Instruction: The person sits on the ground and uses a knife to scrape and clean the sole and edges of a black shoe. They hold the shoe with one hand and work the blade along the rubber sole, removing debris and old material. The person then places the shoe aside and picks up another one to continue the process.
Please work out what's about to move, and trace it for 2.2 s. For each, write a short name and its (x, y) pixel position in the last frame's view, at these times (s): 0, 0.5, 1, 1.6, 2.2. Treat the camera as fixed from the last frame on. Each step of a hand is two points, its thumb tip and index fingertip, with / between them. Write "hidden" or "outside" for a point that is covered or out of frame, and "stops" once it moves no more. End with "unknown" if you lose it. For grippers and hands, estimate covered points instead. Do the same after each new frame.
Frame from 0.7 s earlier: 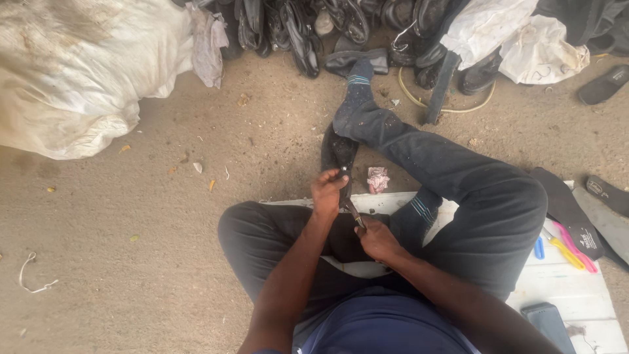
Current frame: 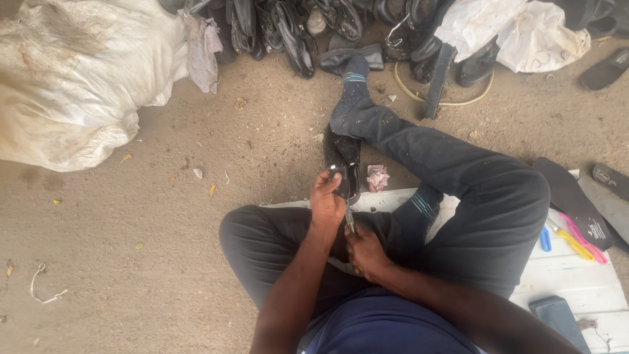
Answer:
black leather shoe: (342, 162) (341, 164) (349, 163) (318, 137) (310, 138)
metal hand tool with yellow handle: (350, 222) (346, 221) (369, 219) (366, 177) (364, 180)
left hand: (339, 177)/(334, 171) (331, 199)/(339, 186) (356, 200)/(352, 196) (353, 159)/(349, 158) (349, 150)/(350, 147)
right hand: (347, 228)/(344, 233) (343, 224)/(339, 227) (366, 221)/(365, 229) (367, 179)/(366, 178) (364, 185)/(362, 179)

